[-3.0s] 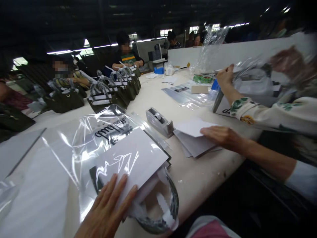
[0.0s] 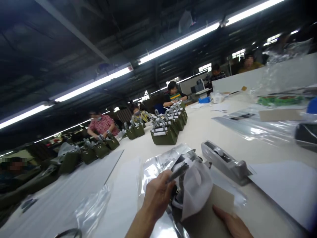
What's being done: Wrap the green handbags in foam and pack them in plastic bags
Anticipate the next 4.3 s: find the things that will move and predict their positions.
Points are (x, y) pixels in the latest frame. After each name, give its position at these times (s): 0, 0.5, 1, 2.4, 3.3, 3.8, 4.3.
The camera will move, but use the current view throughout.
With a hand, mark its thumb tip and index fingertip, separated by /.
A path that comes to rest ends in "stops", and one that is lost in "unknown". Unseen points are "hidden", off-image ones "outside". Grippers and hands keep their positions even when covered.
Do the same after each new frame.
foam-wrapped green handbag in clear plastic bag: (189, 188) (170, 161) (166, 157) outside (225, 227) outside (216, 234)
white cardboard sheet: hidden hidden hidden hidden (184, 217) (192, 224) (190, 233)
white cardboard sheet: (213, 212) (203, 156) (198, 146) (273, 235) hidden hidden hidden
left hand: (175, 180)/(177, 176) (155, 150)/(152, 148) (139, 136)/(134, 133) (183, 188)/(176, 183) (158, 166)/(161, 175) (160, 178)/(165, 187) (172, 170)/(179, 183)
right hand: (214, 205)/(210, 205) (191, 144)/(193, 139) (181, 107)/(187, 106) (242, 179)/(249, 180) (218, 134)/(226, 136) (219, 176)/(230, 169) (204, 168)/(210, 166)

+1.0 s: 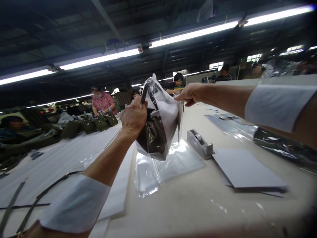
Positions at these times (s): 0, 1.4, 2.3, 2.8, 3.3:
foam-wrapped green handbag in clear plastic bag: (158, 122) (186, 170) (182, 159) (181, 167) (177, 166)
white cardboard sheet: hidden hidden (162, 156) (166, 160) (163, 168)
white cardboard sheet: (179, 119) (204, 166) hidden hidden hidden
left hand: (146, 104)/(142, 103) (165, 145)/(161, 146) (152, 129)/(153, 135) (152, 137)/(154, 143) (160, 132)/(163, 139)
right hand: (175, 94)/(179, 93) (200, 143)/(204, 145) (193, 114)/(198, 117) (187, 139)/(194, 136) (180, 135)/(185, 135)

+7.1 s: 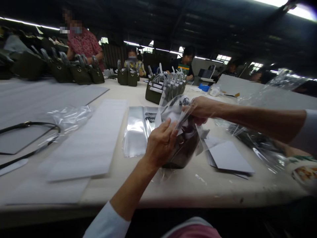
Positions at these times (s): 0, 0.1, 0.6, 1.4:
foam-wrapped green handbag in clear plastic bag: (179, 136) (179, 136) (186, 144) (192, 142)
white cardboard sheet: (161, 120) (159, 121) (165, 147) (172, 128)
left hand: (177, 132)/(179, 122) (183, 122)/(185, 111) (166, 110)/(164, 102) (179, 103)/(180, 106)
right hand: (180, 110)/(191, 121) (182, 104)/(191, 116) (183, 116)/(201, 129) (222, 107)/(226, 110)

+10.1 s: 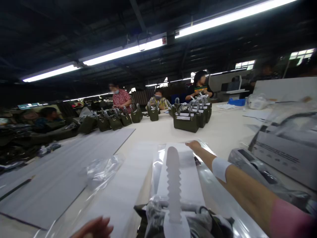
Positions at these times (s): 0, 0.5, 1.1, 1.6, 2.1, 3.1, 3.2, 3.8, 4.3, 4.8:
green handbag with wrapped handles: (181, 225) (181, 225) (181, 225) (181, 225) outside (184, 237) (182, 221) outside outside outside
white foam sheet: hidden (182, 173) (164, 162) (167, 167) (164, 209) outside outside (214, 214) (215, 195) (251, 213)

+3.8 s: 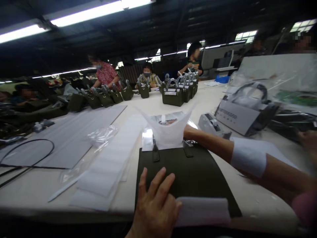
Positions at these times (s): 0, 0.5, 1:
green handbag with wrapped handles: (183, 182) (187, 176) (180, 173)
white foam sheet: (169, 132) (175, 130) (187, 131)
left hand: (174, 200)/(173, 203) (180, 178)/(182, 179) (195, 121)/(189, 118)

